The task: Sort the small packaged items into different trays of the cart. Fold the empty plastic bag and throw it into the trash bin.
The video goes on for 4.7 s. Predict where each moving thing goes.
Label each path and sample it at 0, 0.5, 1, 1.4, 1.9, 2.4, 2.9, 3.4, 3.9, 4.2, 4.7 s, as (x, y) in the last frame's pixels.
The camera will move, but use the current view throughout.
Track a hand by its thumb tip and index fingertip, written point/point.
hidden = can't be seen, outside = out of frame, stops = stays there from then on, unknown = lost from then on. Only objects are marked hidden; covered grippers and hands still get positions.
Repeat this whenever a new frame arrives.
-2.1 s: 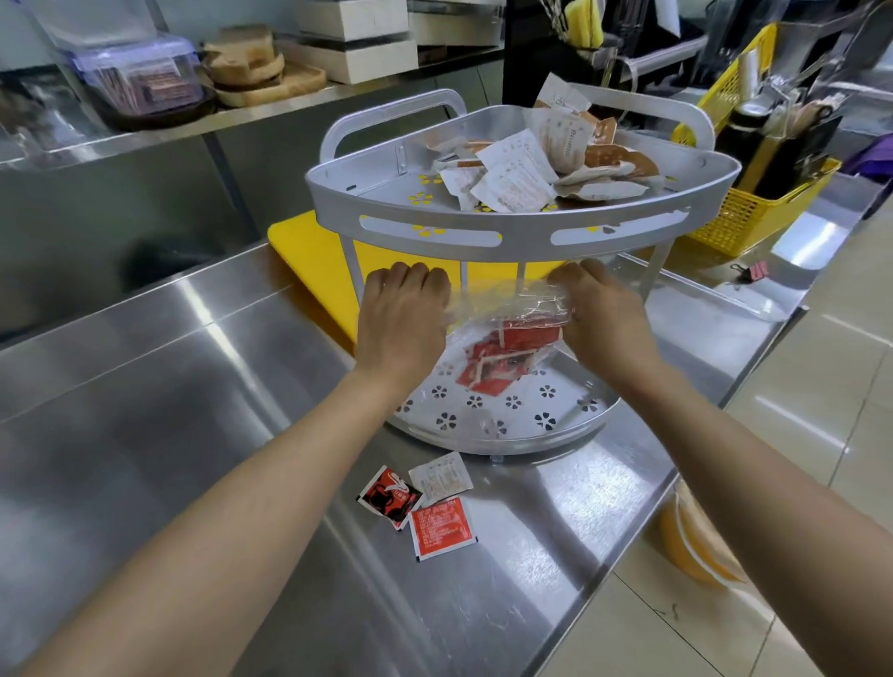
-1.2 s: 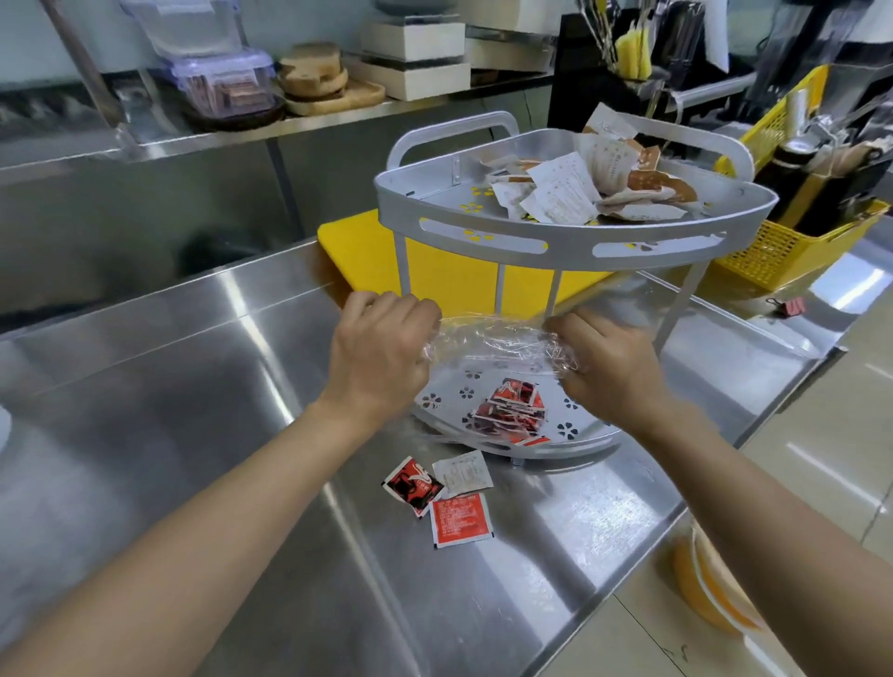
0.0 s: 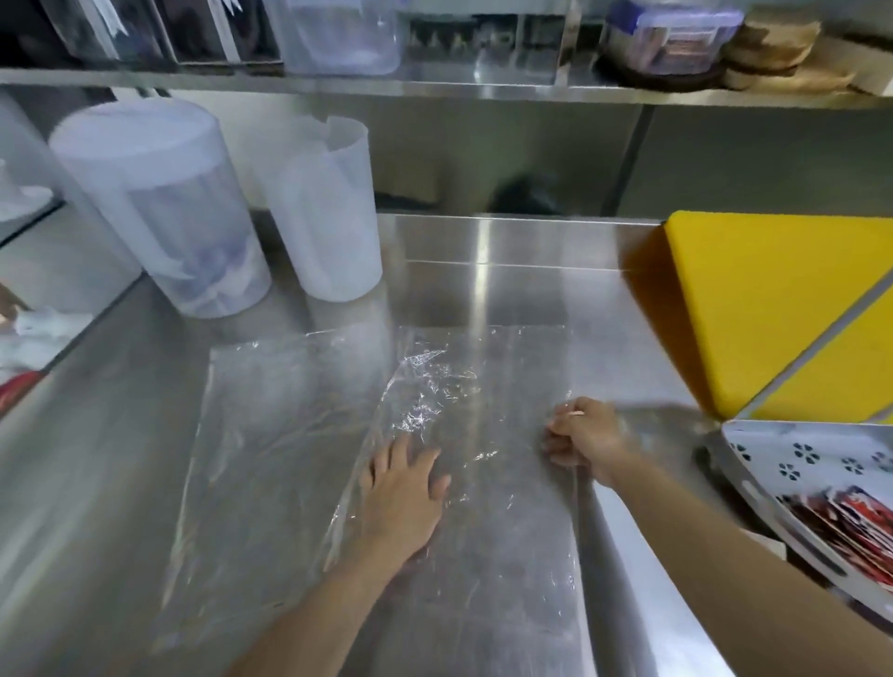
clear plastic bag: (474, 482) (423, 436) (247, 471) (282, 469) (435, 461) stops
pair of red sachets: (700, 557) (700, 557) (700, 557) (700, 557) (700, 557) (680, 546) (709, 611) (786, 528) (833, 463) stops
white sachet: (767, 544) (767, 544) (767, 544) (767, 544) (767, 544) (767, 544) (767, 544) (767, 544) (767, 544) (745, 614) outside
left hand: (449, 469)/(435, 436) (362, 443)/(358, 454) (198, 509)/(160, 513) (243, 487)/(223, 470) (596, 475)/(564, 433) (620, 498)/(592, 450) (613, 493)/(592, 448) (611, 494)/(593, 448) (618, 496)/(589, 454) (612, 495)/(594, 449) (622, 488)/(579, 478)
right hand: (552, 426)/(559, 419) (516, 384)/(511, 375) (363, 408)/(358, 400) (394, 397)/(413, 385) (661, 464)/(668, 448) (663, 516)/(703, 508) (729, 634)/(730, 600) (788, 533)/(807, 520) (772, 560)/(836, 606) (725, 608)/(774, 629) outside

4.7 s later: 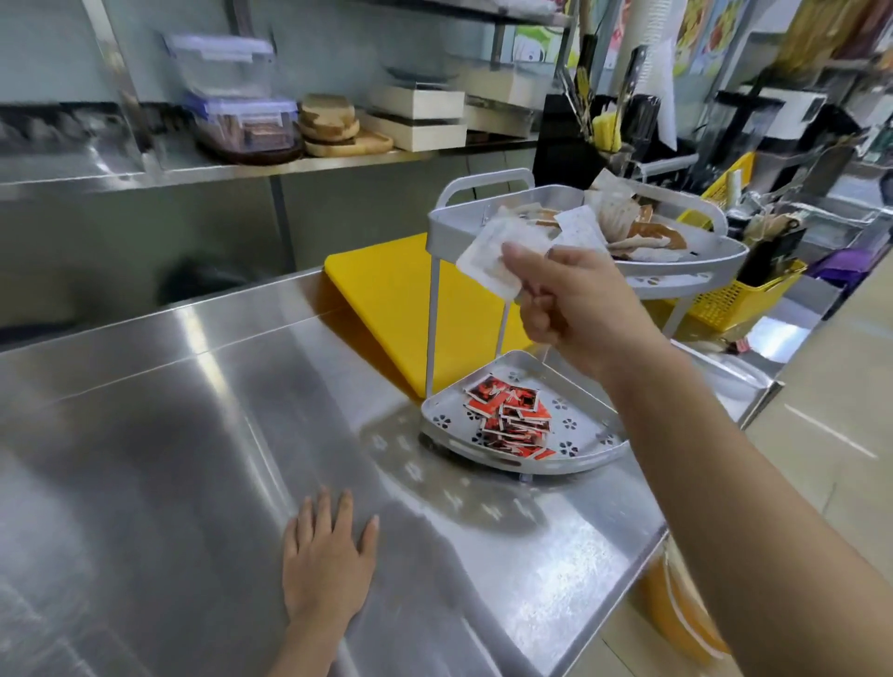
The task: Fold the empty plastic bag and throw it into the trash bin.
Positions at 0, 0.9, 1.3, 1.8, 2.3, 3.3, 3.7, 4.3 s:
clear plastic bag: (56, 628) (56, 628) outside outside outside (213, 512) (252, 604) (199, 612)
clear plastic bag: (63, 631) (63, 631) outside outside outside (220, 516) (257, 601) (205, 608)
left hand: (371, 507)/(345, 522) (168, 602)/(133, 578) outside outside outside (36, 541)/(48, 512) (53, 541)/(68, 519) (140, 530)/(108, 506)
right hand: (504, 247)/(519, 280) (214, 517)/(214, 529) outside/(97, 614) outside (277, 599)/(290, 596) (358, 421)/(344, 406) (385, 420)/(382, 418) (390, 390)/(370, 385)

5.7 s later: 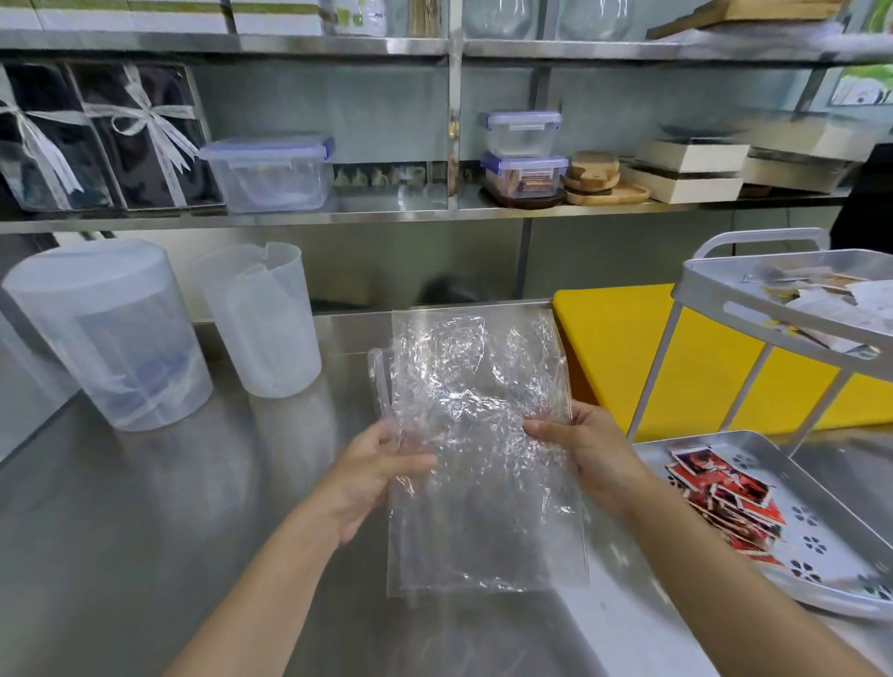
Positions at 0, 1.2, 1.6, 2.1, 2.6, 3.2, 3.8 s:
clear plastic bag: (481, 454) (485, 533) (454, 521) (481, 467) (490, 480) (499, 512) (524, 627)
clear plastic bag: (481, 458) (485, 536) (453, 524) (481, 470) (490, 483) (499, 515) (523, 630)
left hand: (443, 460)/(429, 435) (396, 433)/(421, 460) (428, 496)/(432, 449) (384, 398)/(449, 430) (503, 503)/(483, 472) (471, 521)/(474, 483) (473, 527)/(502, 574)
right hand: (517, 427)/(522, 421) (572, 480)/(561, 483) (527, 495)/(513, 442) (505, 454)/(506, 445) (515, 465)/(522, 466) (539, 538)/(509, 501) (601, 588)/(553, 590)

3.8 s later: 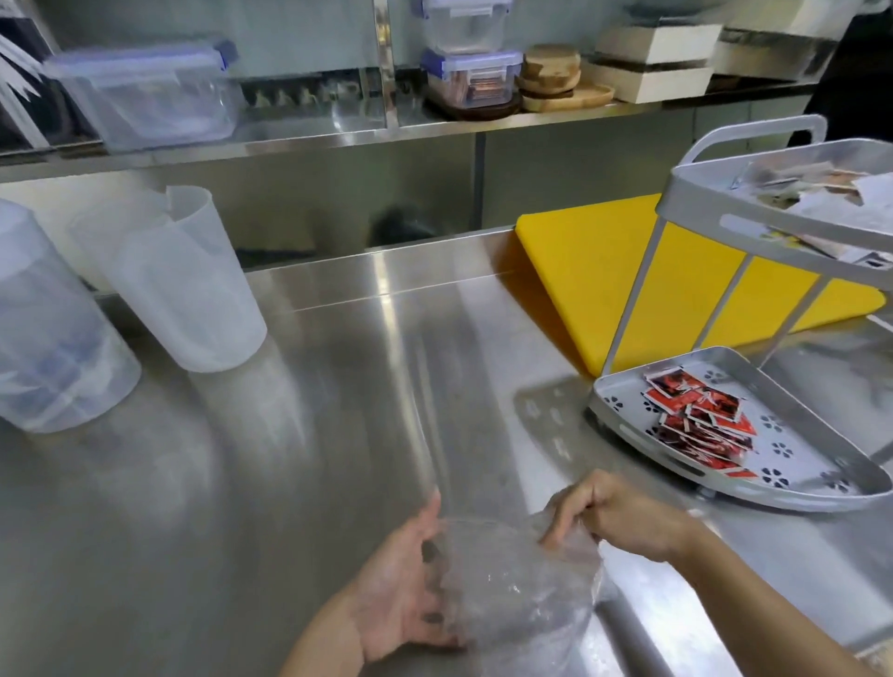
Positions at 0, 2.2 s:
clear plastic bag: (516, 589) outside
clear plastic bag: (516, 592) outside
left hand: (453, 498)/(488, 534) outside
right hand: (591, 535)/(544, 549) outside

